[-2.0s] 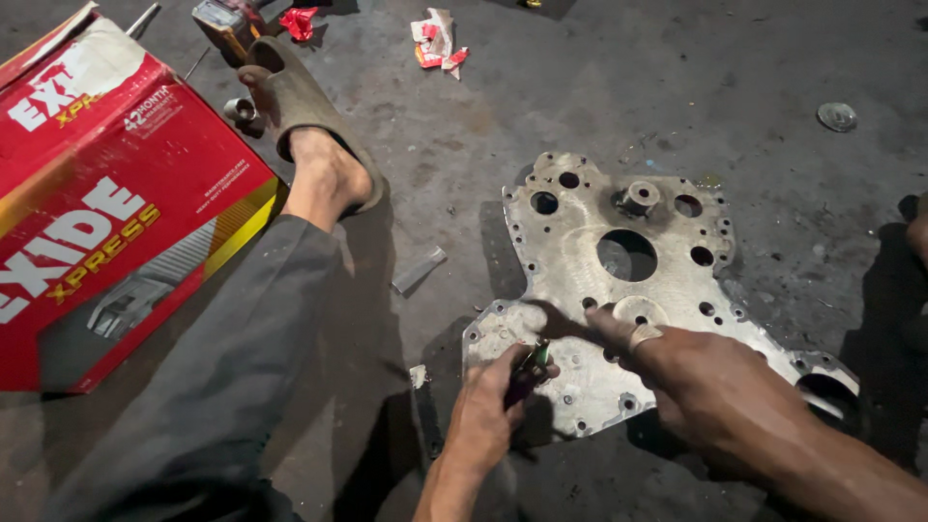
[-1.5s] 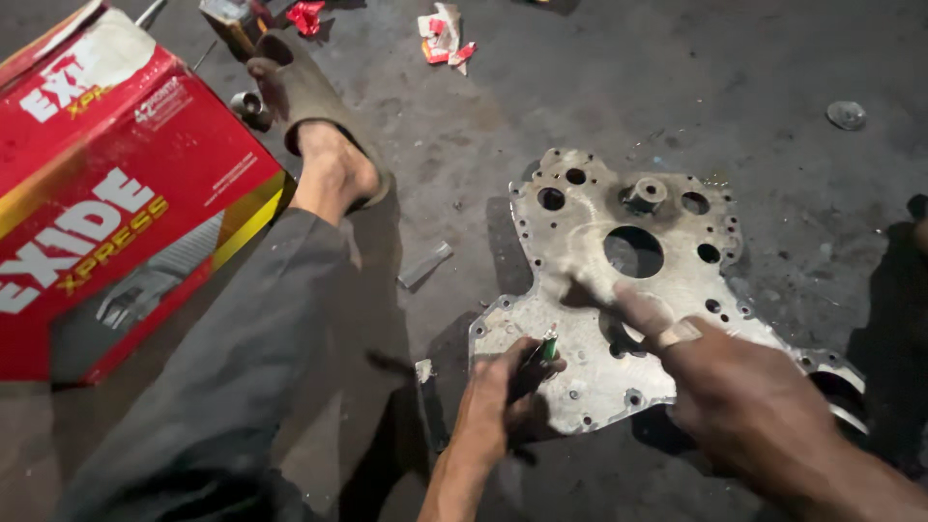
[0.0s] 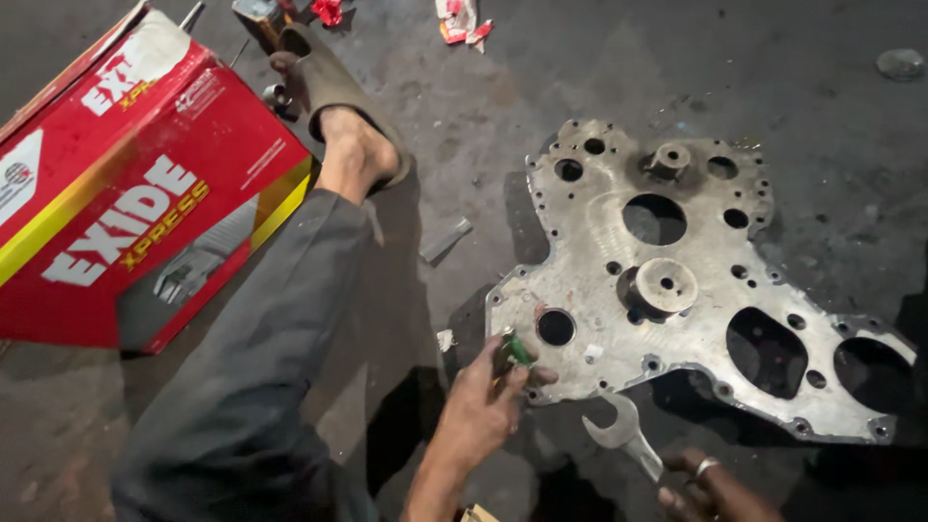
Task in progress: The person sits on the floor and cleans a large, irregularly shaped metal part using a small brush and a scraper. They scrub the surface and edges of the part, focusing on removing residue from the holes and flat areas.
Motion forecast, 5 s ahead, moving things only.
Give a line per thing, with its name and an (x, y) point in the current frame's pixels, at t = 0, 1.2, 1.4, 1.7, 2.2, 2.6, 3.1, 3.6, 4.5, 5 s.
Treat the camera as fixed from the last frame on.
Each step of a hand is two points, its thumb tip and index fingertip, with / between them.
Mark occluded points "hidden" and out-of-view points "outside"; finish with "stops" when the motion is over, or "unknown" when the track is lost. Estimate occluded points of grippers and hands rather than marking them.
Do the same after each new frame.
green-handled screwdriver: (516, 351) (535, 333) (534, 348) (536, 340) (543, 345) (516, 361) (447, 351) (385, 342) (383, 360) (383, 360)
steel open-end wrench: (641, 451) (563, 310) (550, 332) (555, 319) (557, 328) (577, 395) (527, 397) (683, 394) (669, 436) (613, 350)
left hand: (525, 362)/(527, 347) (519, 380)/(517, 331) (521, 385)/(525, 340) (526, 381)/(531, 346) (524, 387)/(523, 347) (515, 385)/(528, 356) (509, 394)/(518, 365) (416, 360)/(406, 358) (556, 374)/(571, 334) (555, 374)/(562, 354)
right hand: (657, 479)/(664, 456) (549, 340)/(531, 291) (547, 349)/(529, 295) (559, 352)/(546, 316) (559, 354)/(548, 306) (574, 426)/(566, 340) (529, 415)/(510, 343) (687, 436)/(692, 384) (680, 481)/(672, 418) (599, 382)/(584, 323)

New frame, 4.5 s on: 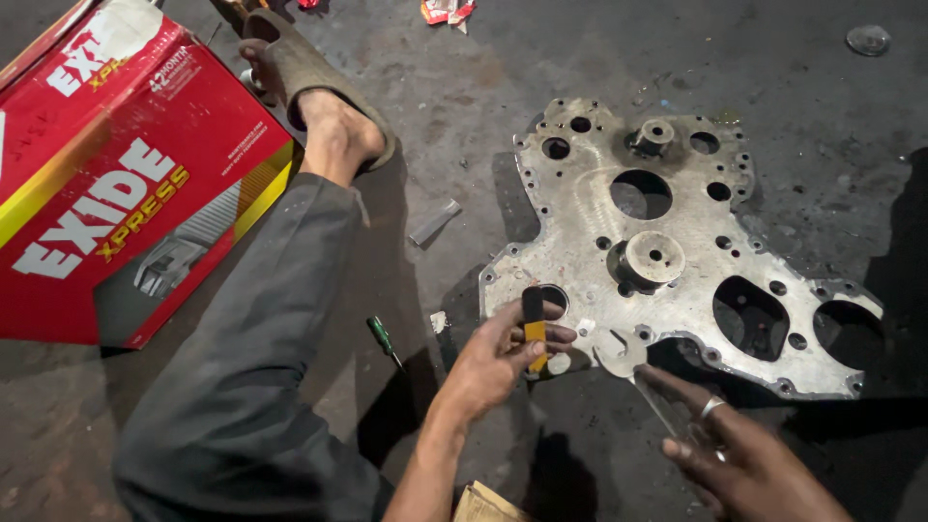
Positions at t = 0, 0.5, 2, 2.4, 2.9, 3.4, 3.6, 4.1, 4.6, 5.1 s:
steel open-end wrench: (654, 405) (599, 318) (600, 268) (579, 325) (579, 330) (598, 324) (559, 343) (688, 315) (895, 382) (781, 297)
black and yellow scraper blade: (534, 325) (535, 331) (544, 334) (536, 334) (517, 332) (532, 334) (537, 341) (518, 310) (678, 272) (710, 293)
left hand: (544, 347)/(558, 308) (543, 347)/(550, 328) (534, 355)/(552, 337) (538, 343)/(552, 330) (530, 346)/(529, 303) (519, 361)/(546, 324) (523, 362)/(549, 331) (537, 326)/(541, 309) (681, 295)/(682, 266) (708, 311)/(713, 290)
right hand: (665, 446)/(656, 387) (587, 350)/(570, 294) (594, 329)/(584, 278) (567, 326)/(562, 288) (559, 326)/(552, 288) (578, 348)/(574, 288) (568, 360)/(551, 306) (679, 381)/(681, 319) (881, 459)/(903, 399) (826, 361)/(813, 305)

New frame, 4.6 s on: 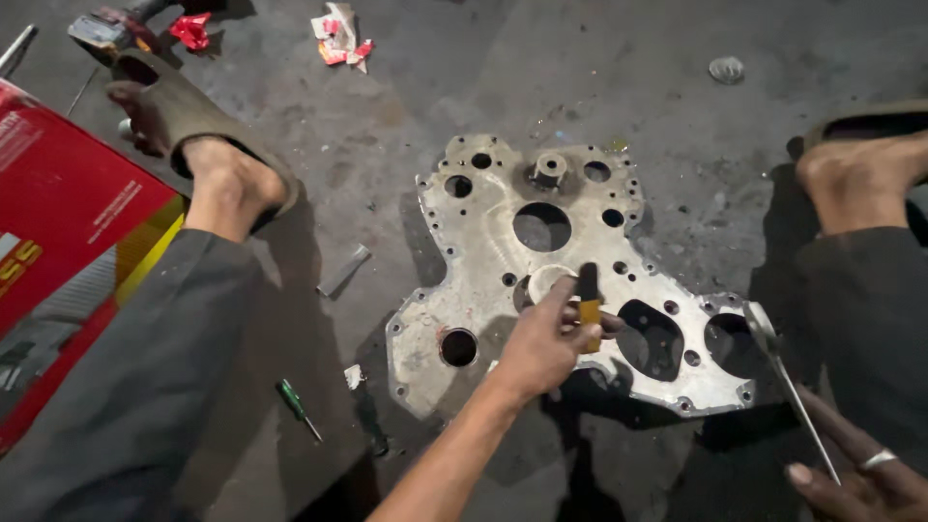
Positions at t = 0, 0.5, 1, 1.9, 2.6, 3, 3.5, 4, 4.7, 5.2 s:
steel open-end wrench: (793, 394) (687, 323) (686, 328) (732, 295) (718, 301) (676, 339) (667, 324) (623, 331) (643, 341) (650, 354)
black and yellow scraper blade: (589, 304) (623, 321) (623, 324) (626, 323) (618, 326) (622, 328) (596, 325) (592, 339) (610, 346) (610, 354)
left hand: (593, 329)/(593, 297) (621, 341)/(626, 318) (624, 338)/(626, 312) (625, 339)/(628, 321) (622, 330)/(618, 330) (623, 342)/(611, 328) (608, 343)/(589, 313) (612, 346)/(592, 332) (619, 348)/(608, 339) (629, 348)/(619, 342)
right hand: (787, 471)/(801, 410) (730, 388)/(716, 330) (716, 377)/(711, 323) (727, 380)/(730, 319) (710, 388)/(713, 337) (705, 385)/(704, 348) (691, 372)/(676, 308) (669, 376)/(627, 307) (685, 379)/(642, 316) (696, 403)/(640, 314)

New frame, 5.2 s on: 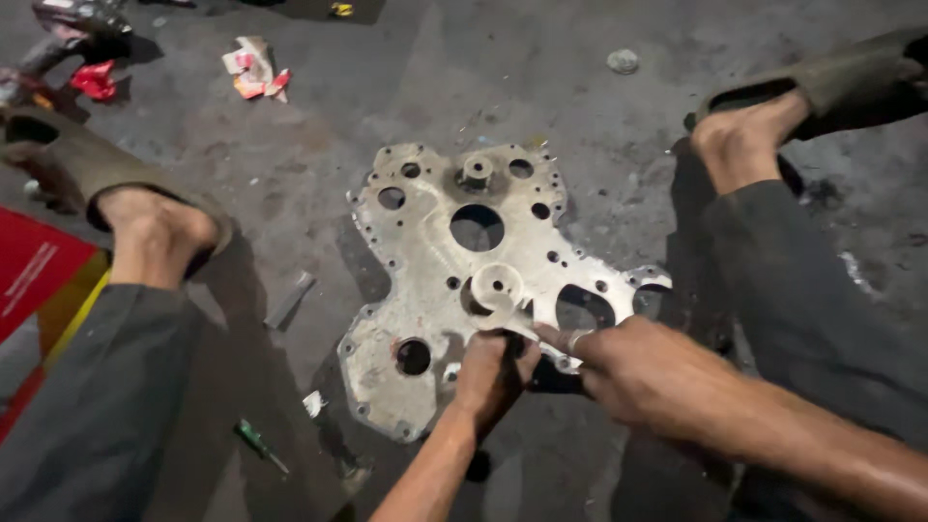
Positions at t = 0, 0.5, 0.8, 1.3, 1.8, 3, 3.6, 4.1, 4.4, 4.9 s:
steel open-end wrench: (539, 338) (544, 321) (537, 317) (548, 325) (574, 283) (589, 327) (572, 347) (589, 340) (568, 332) (589, 331)
black and yellow scraper blade: (522, 345) (524, 333) (521, 335) (518, 332) (523, 325) (525, 336) (528, 337) (526, 337) (529, 331) (535, 331)
left hand: (536, 336)/(528, 332) (533, 337)/(525, 322) (535, 333)/(525, 317) (528, 339)/(516, 315) (530, 345)/(516, 324) (534, 347)/(521, 324) (539, 337)/(527, 323) (536, 345)/(519, 332) (540, 341)/(524, 334) (542, 341)/(526, 326)
right hand: (584, 373)/(527, 303) (585, 359)/(541, 295) (588, 374)/(543, 304) (577, 374)/(544, 299) (604, 375)/(589, 305) (606, 375)/(575, 308) (604, 381)/(570, 327) (592, 358)/(575, 304) (597, 368)/(567, 305) (605, 353)/(590, 299)

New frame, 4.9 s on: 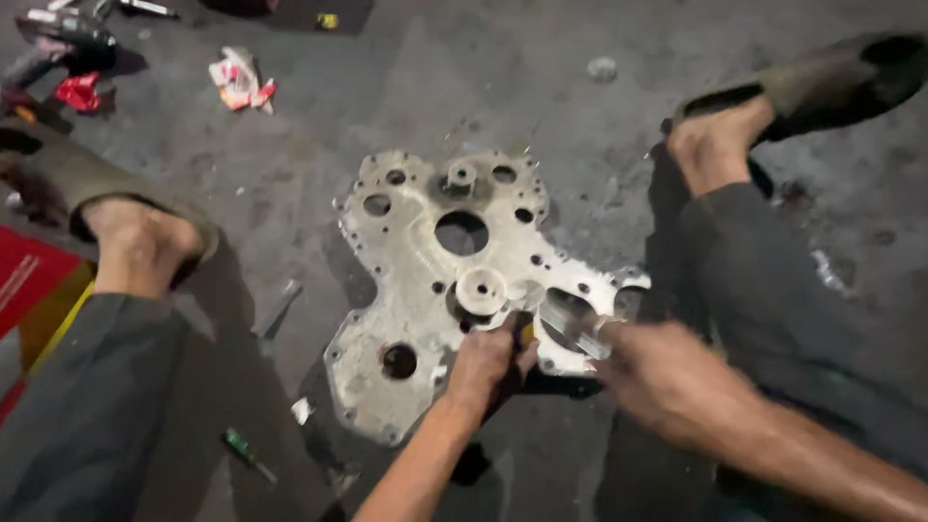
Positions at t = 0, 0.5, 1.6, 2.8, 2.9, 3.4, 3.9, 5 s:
steel open-end wrench: (574, 328) (577, 322) (606, 303) (564, 307) (554, 282) (549, 287) (563, 277) (537, 333)
black and yellow scraper blade: (525, 331) (525, 326) (475, 307) (517, 323) (518, 317) (511, 312) (507, 313) (516, 335)
left hand: (532, 340)/(516, 325) (530, 341)/(513, 324) (501, 324)/(496, 298) (529, 329)/(515, 334) (522, 331)/(507, 337) (518, 326)/(500, 328) (519, 324)/(506, 340) (530, 329)/(517, 339)
right hand: (590, 349)/(575, 297) (581, 339)/(571, 300) (642, 347)/(628, 314) (573, 336)/(549, 283) (571, 333)/(547, 283) (566, 338)/(546, 293) (551, 315)/(540, 272) (582, 370)/(542, 289)

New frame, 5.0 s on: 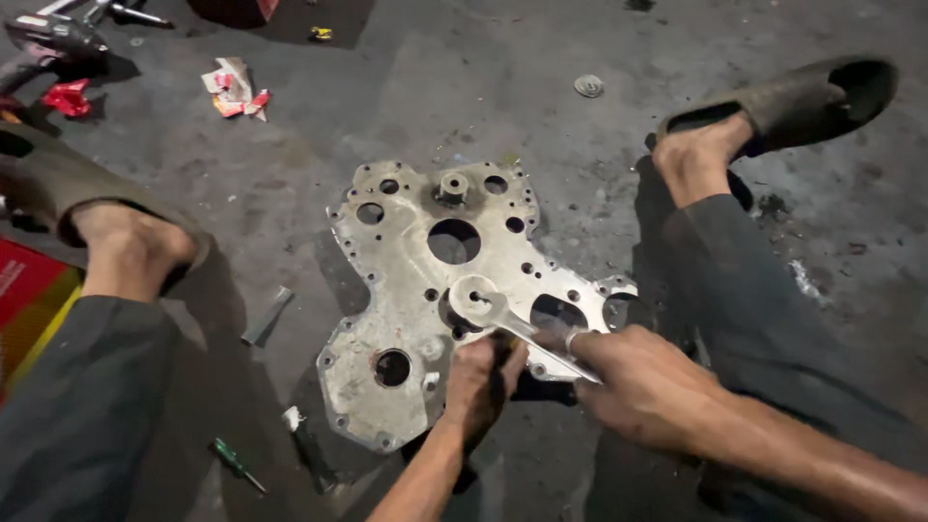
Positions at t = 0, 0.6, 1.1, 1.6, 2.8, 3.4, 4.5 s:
steel open-end wrench: (534, 339) (551, 330) (624, 328) (638, 320) (602, 315) (604, 318) (627, 288)
black and yellow scraper blade: (512, 344) (509, 336) (544, 327) (551, 331) (547, 324) (544, 330) (553, 336)
left hand: (526, 338)/(513, 347) (524, 337)/(519, 337) (539, 348)/(540, 310) (552, 353)/(543, 333) (547, 345)/(541, 324) (544, 350)/(531, 330) (531, 357)/(537, 321)
right hand: (578, 376)/(539, 297) (600, 390)/(565, 320) (662, 393)/(636, 334) (672, 388)/(647, 333) (636, 345)/(621, 303) (618, 350)/(605, 306) (640, 341)/(634, 292)

